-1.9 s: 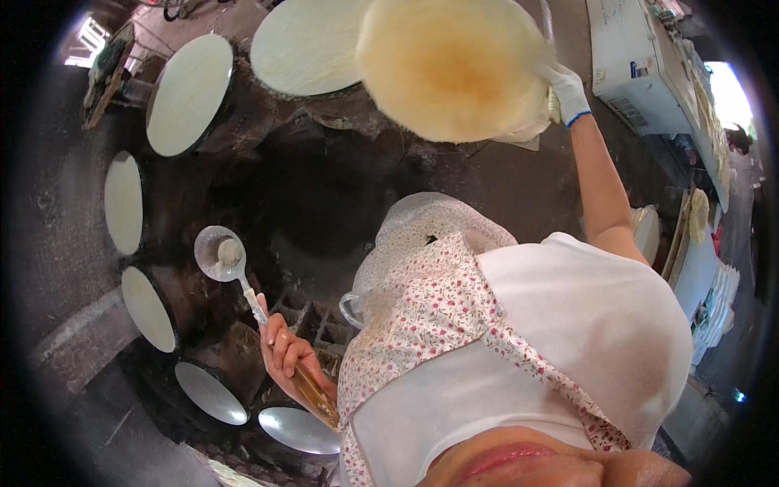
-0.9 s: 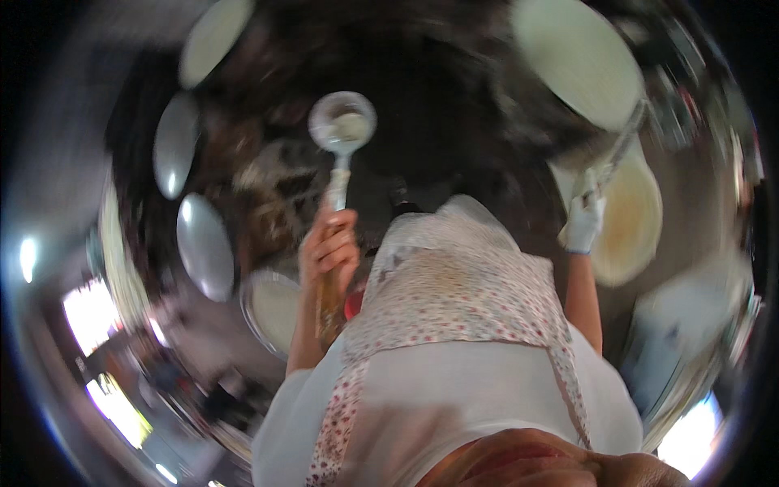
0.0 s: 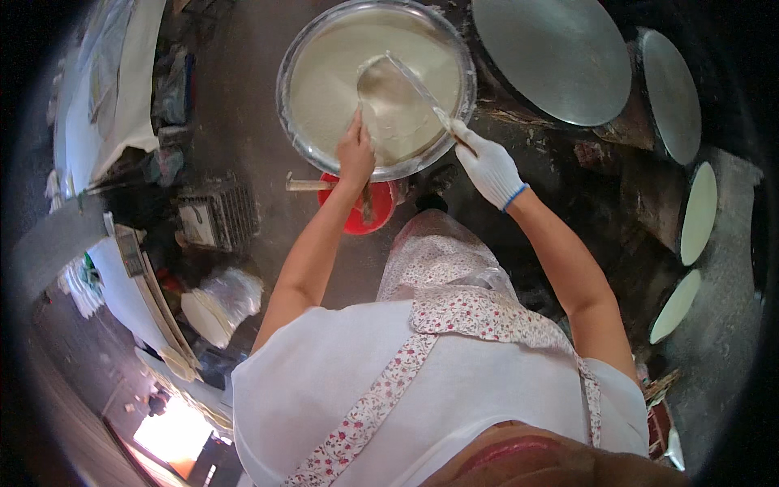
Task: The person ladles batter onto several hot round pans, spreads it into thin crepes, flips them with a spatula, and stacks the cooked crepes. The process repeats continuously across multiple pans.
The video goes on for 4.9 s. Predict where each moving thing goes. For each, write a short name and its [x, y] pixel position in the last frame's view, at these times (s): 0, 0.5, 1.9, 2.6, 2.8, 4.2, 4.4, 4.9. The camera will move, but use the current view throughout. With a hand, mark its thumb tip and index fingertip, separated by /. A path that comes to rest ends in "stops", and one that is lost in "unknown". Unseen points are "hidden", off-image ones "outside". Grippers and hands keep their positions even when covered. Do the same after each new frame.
metal ladle with wooden handle: [364, 116] [387, 100] [521, 13] [679, 130] [679, 123] [652, 75] stops
long narrow spatula: [428, 100] [421, 104] [658, 79] [696, 192] [683, 187] [684, 130] [680, 110] [690, 116]
left hand: [364, 125]/[369, 119] [382, 101]/[373, 107] [516, 24]/[531, 23] [682, 134]/[683, 123] [667, 130]/[681, 124] [648, 95]/[648, 67] [649, 95]/[646, 68] [641, 102]/[644, 70]
right hand: [459, 145]/[455, 124] [457, 184]/[453, 148] [623, 171]/[651, 133] [676, 228]/[683, 211] [661, 219]/[673, 206] [677, 146]/[679, 144] [666, 126]/[666, 124] [682, 139]/[685, 132]

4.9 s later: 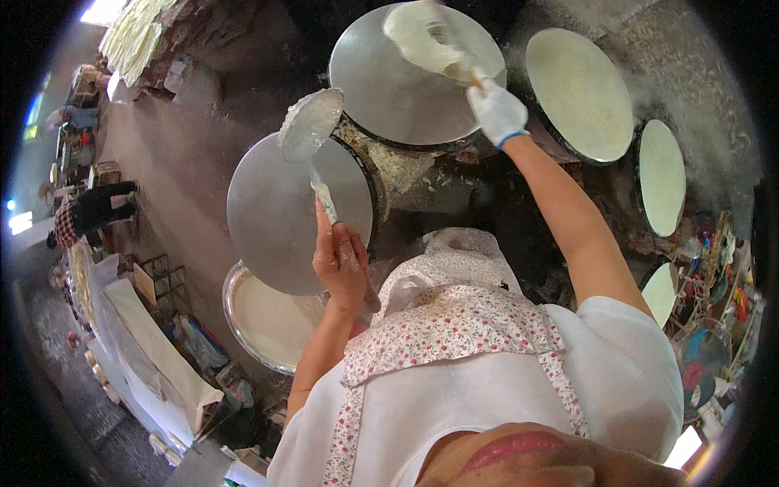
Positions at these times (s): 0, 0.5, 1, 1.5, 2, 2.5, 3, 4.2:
metal ladle with wooden handle: [324, 198] [346, 197] [366, 215] [391, 207] [398, 214] [335, 130] [404, 167] [266, 285]
long narrow spatula: [455, 51] [426, 56] [426, 74] [453, 35] [411, 70] [417, 91] [445, 96] [402, 131]
left hand: [343, 227]/[316, 197] [367, 224]/[336, 195] [396, 239]/[358, 214] [420, 233]/[384, 209] [426, 236]/[391, 218] [353, 147]/[327, 123] [424, 202]/[405, 175] [290, 318]/[277, 283]
right hand: [474, 88]/[473, 70] [449, 89]/[443, 72] [468, 95]/[455, 82] [474, 56]/[459, 48] [455, 84]/[438, 70] [472, 90]/[454, 81] [506, 103]/[488, 90] [409, 167]/[405, 143]

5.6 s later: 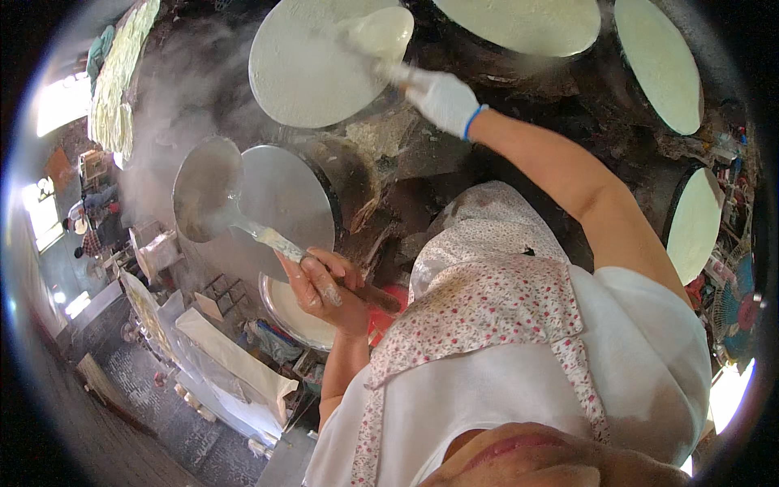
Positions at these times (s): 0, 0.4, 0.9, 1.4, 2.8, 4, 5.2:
metal ladle with wooden handle: [274, 241] [286, 223] [300, 201] [297, 110] [255, 268] [296, 205] [294, 328]
long narrow spatula: [380, 66] [349, 45] [404, 35] [400, 51] [345, 92] [323, 146] [301, 176]
left hand: [303, 264]/[274, 239] [313, 244]/[282, 222] [324, 231]/[299, 203] [298, 115]/[298, 97] [255, 283]/[251, 258] [298, 209]/[295, 194] [308, 335]/[289, 325]
right hand: [409, 92]/[397, 77] [402, 68]/[388, 54] [420, 63]/[416, 45] [433, 73]/[424, 55] [359, 110]/[361, 100] [380, 185]/[360, 147] [335, 203]/[330, 181]

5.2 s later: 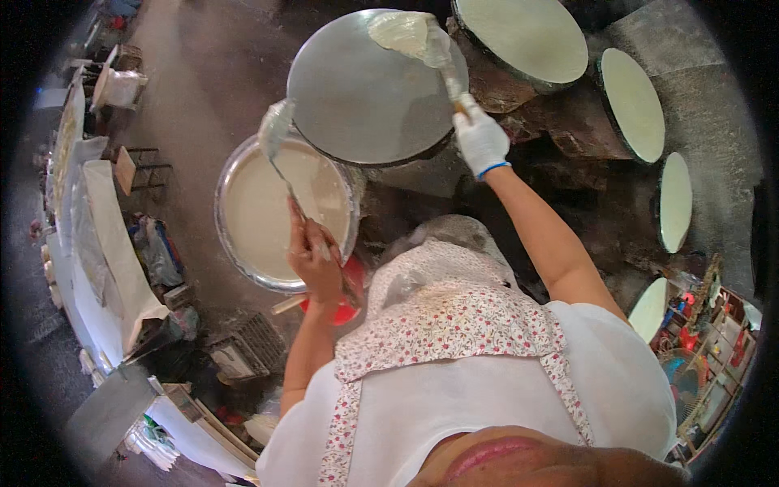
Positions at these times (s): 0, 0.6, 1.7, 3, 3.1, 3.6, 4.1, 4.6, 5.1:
metal ladle with wooden handle: [296, 205] [302, 219] [355, 228] [385, 238] [389, 236] [330, 210] [354, 209] [263, 255] [243, 306]
long narrow spatula: [447, 69] [421, 59] [405, 39] [359, 109] [380, 63] [339, 98] [379, 115] [377, 111] [391, 155]
left hand: [309, 226]/[291, 197] [325, 255]/[298, 223] [384, 250]/[351, 232] [415, 250]/[381, 238] [416, 250]/[383, 238] [348, 215]/[321, 203] [379, 221]/[354, 207] [316, 272]/[269, 242] [274, 329]/[257, 295]
right hand: [455, 114]/[458, 97] [440, 95]/[437, 83] [434, 63]/[418, 56] [408, 97]/[395, 94] [415, 71]/[405, 68] [392, 91]/[381, 86] [438, 106]/[420, 98] [434, 176]/[410, 145] [403, 192]/[397, 166]

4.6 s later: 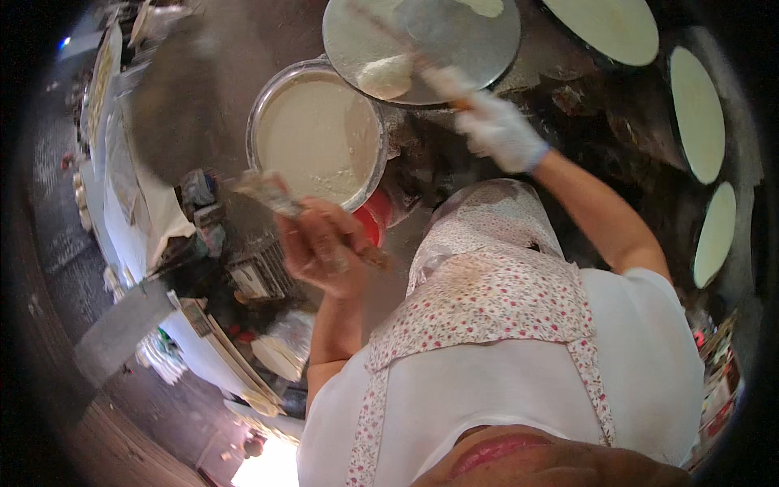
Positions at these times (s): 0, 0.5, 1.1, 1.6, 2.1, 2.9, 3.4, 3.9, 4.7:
metal ladle with wooden handle: [258, 189] [243, 236] [301, 226] [320, 219] [360, 198] [385, 163] [376, 172] [350, 204] [333, 227]
long narrow spatula: [411, 51] [424, 98] [385, 113] [481, 84] [433, 120] [472, 19] [460, 50] [510, 12] [435, 46]
left hand: [309, 211]/[268, 176] [269, 261]/[260, 225] [316, 245]/[322, 228] [340, 241]/[345, 221] [381, 229]/[385, 206] [408, 200]/[412, 181] [390, 202]/[397, 186] [367, 229]/[374, 213] [347, 251]/[354, 236]
right hand: [466, 128]/[445, 91] [433, 139]/[430, 110] [398, 146]/[393, 123] [500, 135]/[496, 107] [467, 158]/[454, 130] [507, 76]/[501, 53] [497, 86]/[489, 65] [515, 56]/[508, 38] [470, 78]/[468, 61]

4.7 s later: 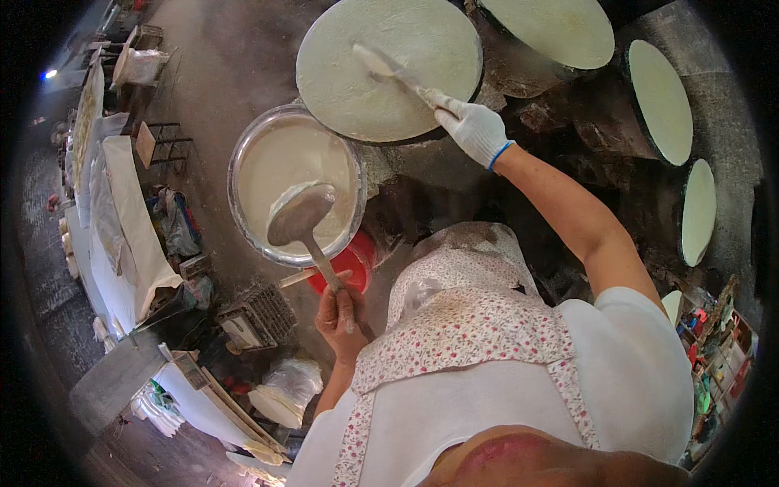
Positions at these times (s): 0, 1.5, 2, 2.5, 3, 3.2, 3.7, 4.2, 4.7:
metal ladle with wooden handle: [324, 265] [320, 160] [361, 145] [511, 97] [500, 75] [487, 73] [481, 72] [555, 80] [693, 223]
long narrow spatula: [408, 79] [451, 91] [398, 138] [548, 177] [511, 115] [510, 114] [514, 125] [589, 201] [660, 329]
left hand: [340, 288]/[345, 273] [304, 171]/[310, 172] [335, 164]/[363, 152] [493, 106]/[520, 100] [484, 78]/[501, 83] [474, 78]/[486, 83] [468, 77]/[481, 82] [538, 69]/[554, 91] [696, 214]/[688, 227]
right hand: [443, 107]/[440, 90] [465, 115]/[462, 97] [440, 178]/[424, 153] [536, 194]/[534, 182] [480, 95]/[482, 94] [476, 96]/[481, 92] [480, 115]/[480, 111] [549, 244]/[578, 232] [640, 340]/[648, 332]

